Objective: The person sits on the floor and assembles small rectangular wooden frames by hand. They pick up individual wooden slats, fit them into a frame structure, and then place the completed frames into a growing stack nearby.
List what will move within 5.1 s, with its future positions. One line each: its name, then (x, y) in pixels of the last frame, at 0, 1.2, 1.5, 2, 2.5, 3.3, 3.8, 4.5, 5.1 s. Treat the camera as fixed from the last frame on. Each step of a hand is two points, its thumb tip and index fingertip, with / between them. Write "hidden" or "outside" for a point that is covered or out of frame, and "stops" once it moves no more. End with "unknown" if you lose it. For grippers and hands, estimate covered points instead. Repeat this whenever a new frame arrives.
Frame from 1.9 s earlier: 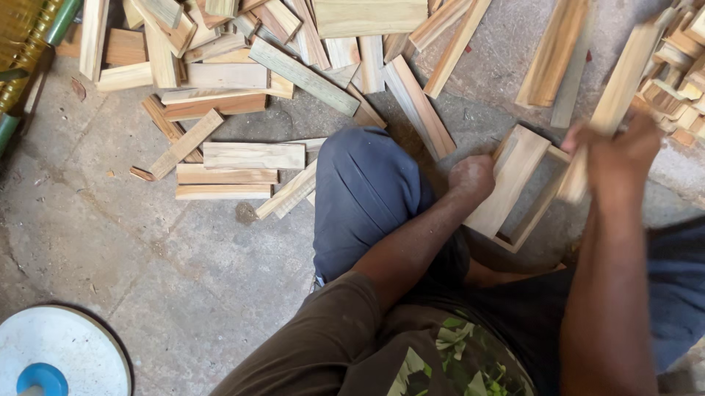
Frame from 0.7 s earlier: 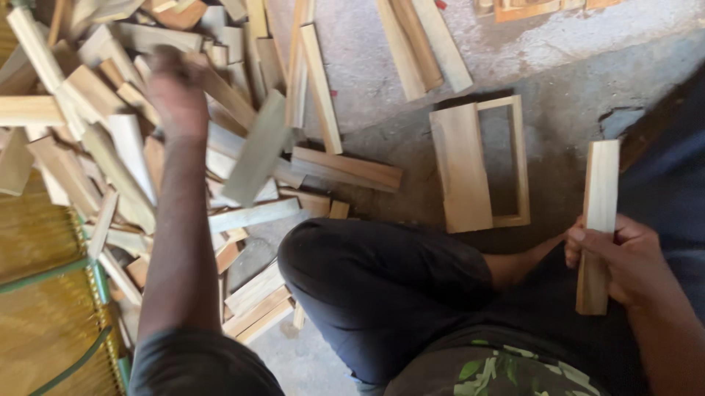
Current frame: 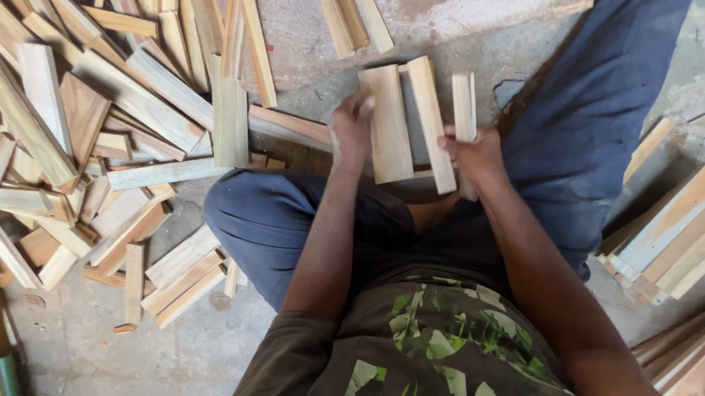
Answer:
narrow pale wooden slat: (466, 132) (437, 119) (421, 116) (420, 115) (367, 71) (275, 34) stops
narrow cream wooden slat: (432, 124) (398, 124) stops
light orange wooden slat: (337, 26) (337, 26) (337, 26) (337, 26) (337, 26) (337, 26) (359, 34) (422, 114) (422, 113)
left hand: (373, 100)/(364, 91) (369, 126)/(357, 127) (370, 126)/(358, 128) (372, 123)/(361, 125) (369, 123)/(357, 122) (370, 123)/(358, 126) (372, 123)/(360, 124) (365, 123)/(353, 124) (363, 124)/(351, 125)
right hand: (437, 141)/(442, 134) (438, 108)/(439, 101) (424, 108)/(432, 101) (419, 118)/(431, 113) (373, 66)/(379, 56) (361, 22)/outside (360, 70)/(359, 75) (424, 153)/(430, 143) (429, 131)/(431, 130)

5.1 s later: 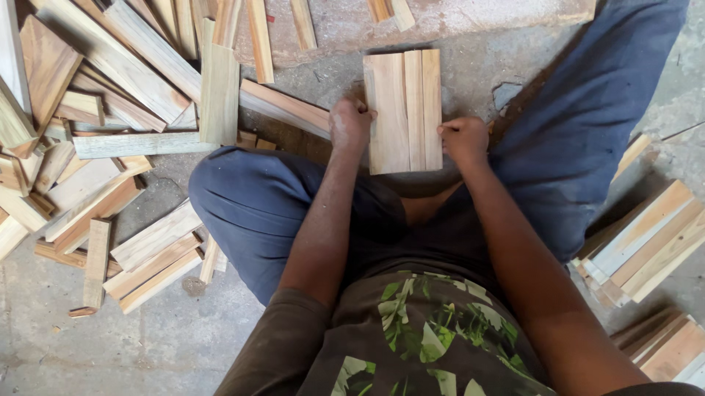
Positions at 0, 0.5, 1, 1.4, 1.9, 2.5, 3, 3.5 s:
narrow cream wooden slat: (414, 111) (414, 111) (414, 111) (414, 111) (414, 111) (414, 111) (414, 111) (436, 121)
light orange wooden slat: (432, 110) (432, 109) (431, 109) (432, 108) (430, 116) (432, 110) (437, 90) (446, 99)
right hand: (439, 129)/(441, 129) (438, 125)/(439, 127) (434, 121)/(440, 121) (433, 124)/(442, 125) (429, 121)/(438, 123) (427, 128)/(438, 129) (428, 110)/(436, 118) (433, 133)/(444, 122)

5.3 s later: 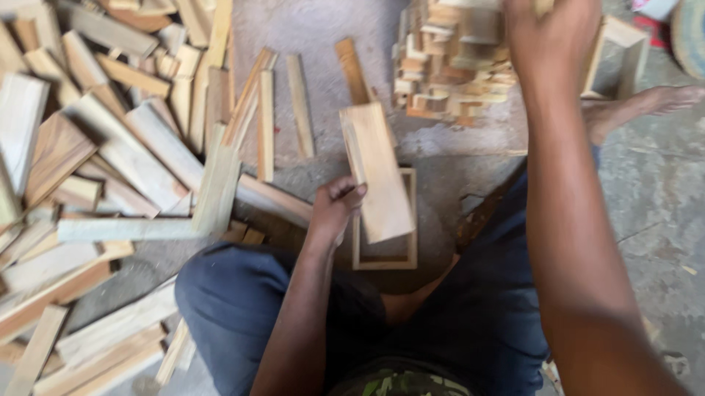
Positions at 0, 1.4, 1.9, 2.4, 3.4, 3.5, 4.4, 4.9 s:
rectangular wooden frame: (386, 219) (386, 219) (386, 219) (386, 219) (390, 226) (390, 222) (380, 198) (380, 198)
wide greenish plank: (217, 185) (217, 185) (217, 185) (217, 185) (221, 189) (212, 178) (371, 196) (380, 189)
left hand: (366, 185)/(368, 189) (384, 200)/(377, 185) (384, 203)/(377, 189) (386, 207)/(377, 195) (213, 214)/(197, 205) (202, 206)/(185, 198) (352, 198)/(351, 191) (368, 201)/(361, 200)

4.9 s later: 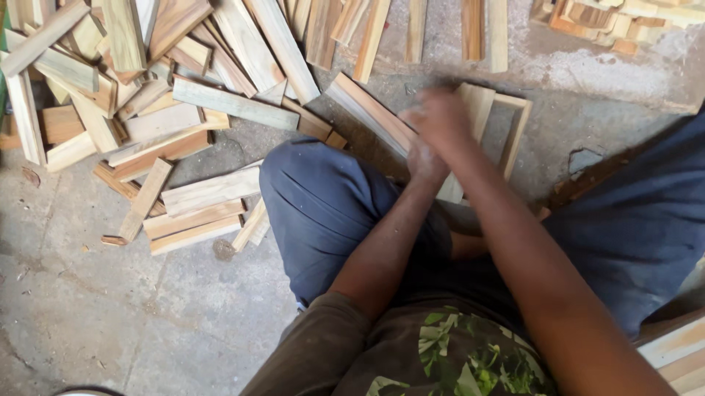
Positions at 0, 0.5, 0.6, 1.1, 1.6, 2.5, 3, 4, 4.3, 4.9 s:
wide greenish plank: (467, 137) (459, 131) (462, 132) (438, 140) (436, 141) (430, 130) (439, 138) stops
grey and orange striped plank: (372, 114) (327, 75) (367, 63) (479, 149) (475, 150) (485, 156) stops
narrow golden wooden slat: (250, 225) (250, 225) (250, 225) (250, 225) (250, 225) (250, 225) (250, 225) (233, 237) (217, 236) (573, 164)
left hand: (453, 146)/(444, 144) (441, 132)/(438, 131) (434, 129)/(432, 127) (438, 144)/(428, 141) (439, 142)/(427, 141) (432, 134)/(417, 136) (337, 101)/(330, 102) (222, 271)/(211, 256) (213, 272)/(215, 271) (513, 200)/(496, 192)
right hand: (412, 120)/(426, 102) (360, 96)/(366, 77) (412, 94)/(415, 72) (493, 161)/(503, 146) (490, 164)/(496, 148) (517, 154)/(519, 147) (496, 181)/(497, 176) (462, 168)/(465, 164) (461, 159)/(463, 153) (562, 175)/(555, 169)

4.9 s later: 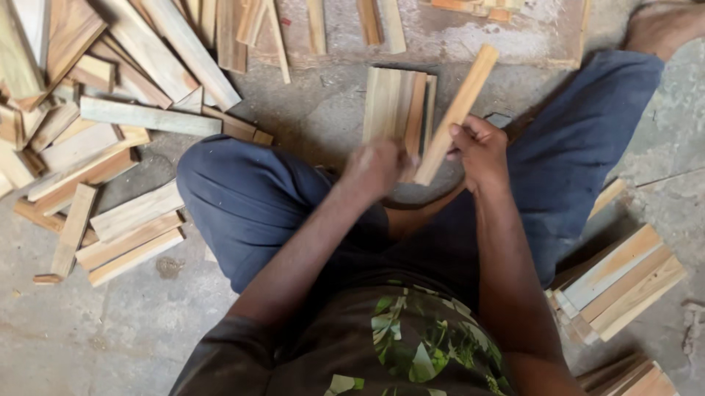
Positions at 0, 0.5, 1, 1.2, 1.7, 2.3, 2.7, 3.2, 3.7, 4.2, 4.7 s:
wide greenish plank: (381, 116) (383, 132) (389, 129) (390, 132) (391, 134) (389, 149) (388, 153) (389, 157) (389, 140) (362, 113) (383, 107)
grey and orange striped plank: (412, 121) (412, 121) (412, 121) (412, 121) (412, 121) (412, 121) (412, 121) (412, 121) (417, 145) (690, 16) outside
narrow golden wooden slat: (456, 114) (433, 129) (439, 122) (439, 123) (436, 129) (468, 123) outside hidden hidden hidden hidden
left hand: (408, 154)/(395, 150) (377, 126)/(367, 125) (382, 122)/(369, 122) (382, 122)/(369, 121) (376, 125)/(367, 125) (380, 133)/(367, 131) (384, 132)/(368, 129) (384, 130)/(367, 126) (381, 125)/(368, 121) (354, 99)/(389, 105) (384, 92)/(412, 95)
right hand: (448, 125)/(442, 121) (435, 131)/(436, 127) (440, 129)/(442, 127) (440, 127)/(442, 126) (432, 136)/(441, 141) (474, 124)/(466, 123) outside outside (411, 132)/(425, 143) outside outside

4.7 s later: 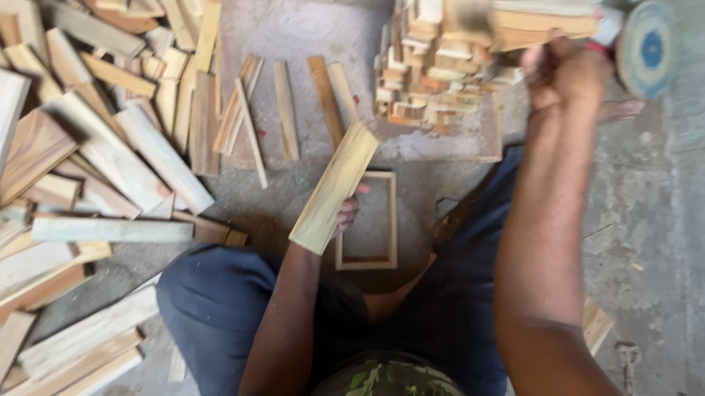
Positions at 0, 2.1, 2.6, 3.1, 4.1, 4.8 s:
grey and orange striped plank: (544, 24) (478, 2) (478, 2) hidden hidden hidden
long wide whitish plank: (110, 155) (110, 155) (110, 155) (110, 155) (70, 187) (348, 186)
left hand: (343, 189)/(366, 189) (367, 200)/(363, 190) (367, 198)/(363, 189) (360, 200)/(355, 196) (135, 233)/(89, 243) (309, 271)/(308, 253)

